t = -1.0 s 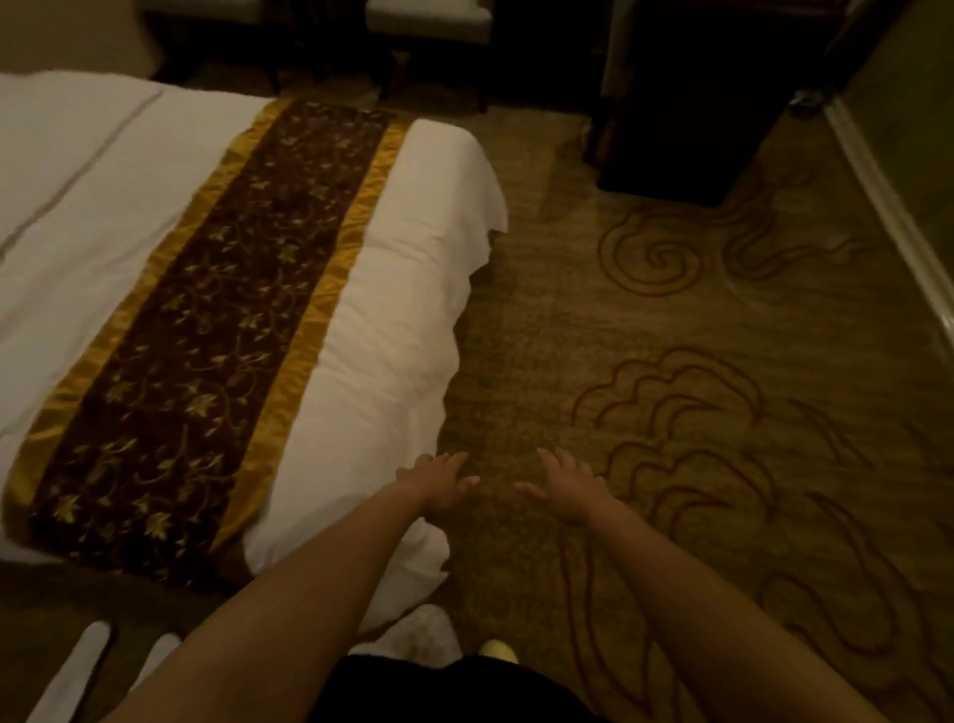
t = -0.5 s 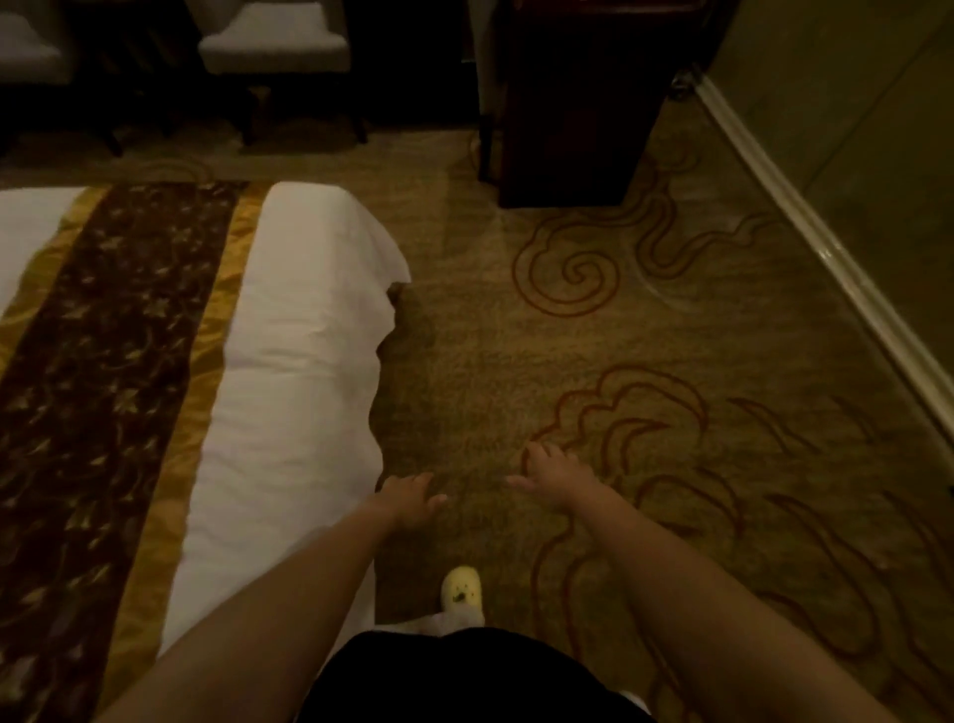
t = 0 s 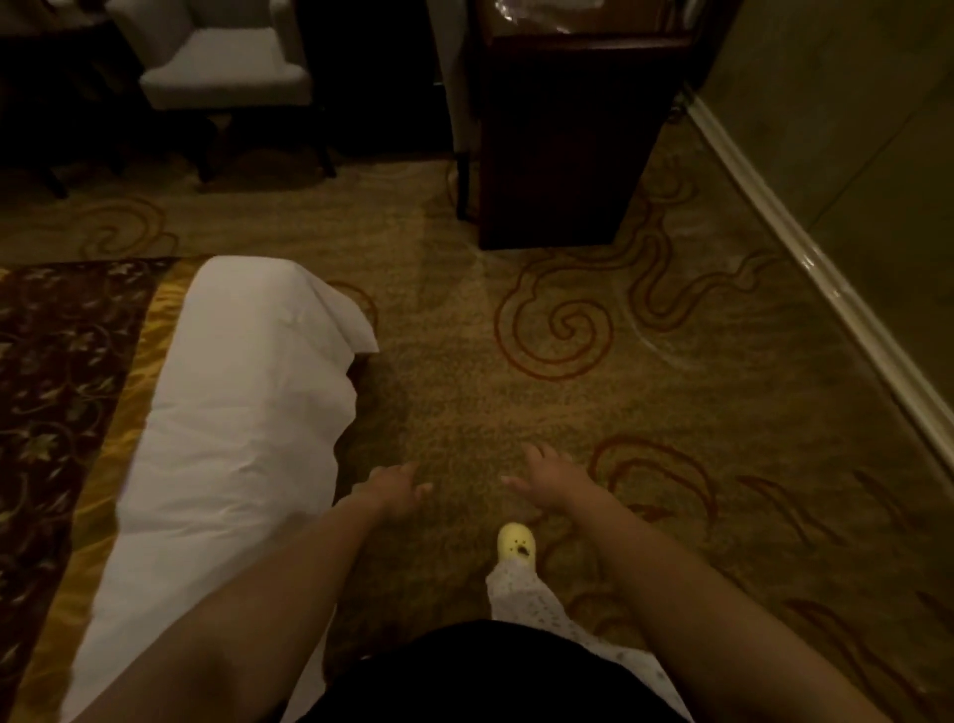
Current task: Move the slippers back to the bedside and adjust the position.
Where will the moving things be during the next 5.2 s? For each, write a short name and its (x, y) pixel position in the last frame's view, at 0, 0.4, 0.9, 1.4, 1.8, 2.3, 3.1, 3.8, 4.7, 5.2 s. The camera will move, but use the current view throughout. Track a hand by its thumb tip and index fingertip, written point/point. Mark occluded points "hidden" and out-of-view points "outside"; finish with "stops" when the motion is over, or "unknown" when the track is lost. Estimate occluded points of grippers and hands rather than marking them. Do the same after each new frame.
left hand: (430, 482)/(413, 460) (432, 354)/(414, 347) (366, 219)/(352, 222) (318, 151)/(304, 162) (277, 129)/(263, 145) (200, 104)/(192, 121) (85, 96)/(82, 119) outside/(6, 153) (109, 220)/(123, 232) (153, 298)/(164, 311)
right hand: (500, 475)/(524, 445) (492, 347)/(509, 333) (416, 202)/(432, 200) (350, 124)/(357, 124) (310, 100)/(315, 103) (219, 69)/(224, 74) (95, 74)/(98, 83) outside (82, 225)/(79, 242) (150, 301)/(130, 317)

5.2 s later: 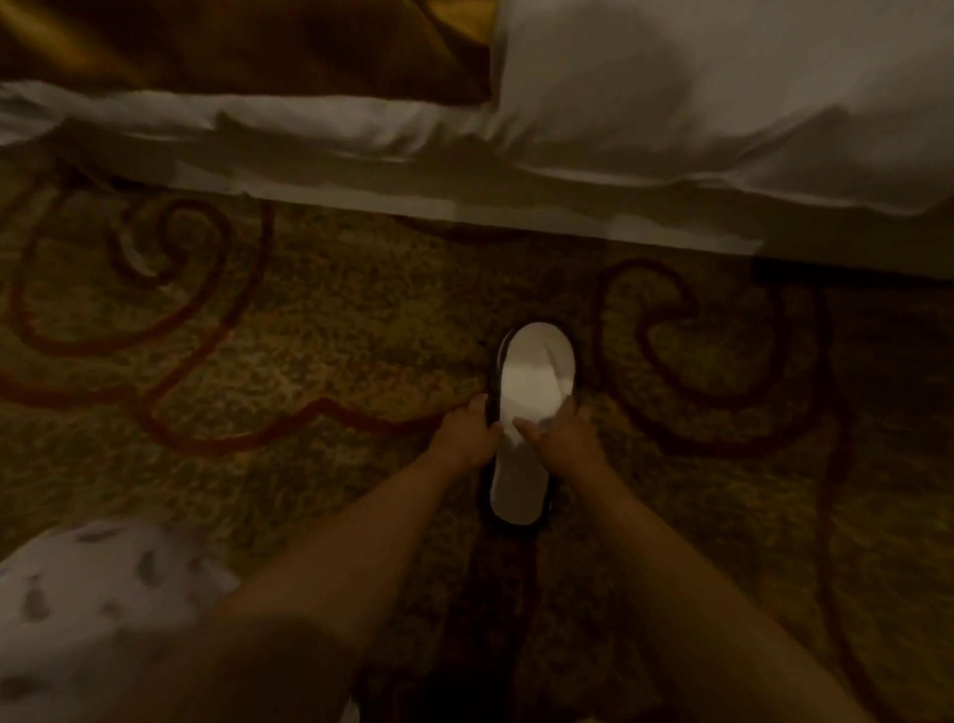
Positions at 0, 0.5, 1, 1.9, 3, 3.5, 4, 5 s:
white slipper with dark trim: (529, 417) (530, 411) (545, 384) (576, 391) (576, 391) (547, 371) (520, 382) (554, 395)
white slipper with dark trim: hidden hidden (485, 389) (455, 336) (446, 382) (451, 383) (442, 391) (442, 391)
left hand: (503, 421)/(484, 395) (496, 394)/(490, 394) (467, 379)/(467, 378) (423, 324)/(459, 344) (424, 376)/(414, 339) (456, 364)/(444, 324) (456, 345)/(467, 328) (522, 428)/(512, 419)
right hand: (513, 415)/(572, 394) (515, 415)/(578, 397) (555, 385)/(574, 388) (500, 340)/(486, 327) (482, 379)/(531, 352) (520, 397)/(576, 346) (553, 399)/(541, 326) (548, 394)/(593, 377)

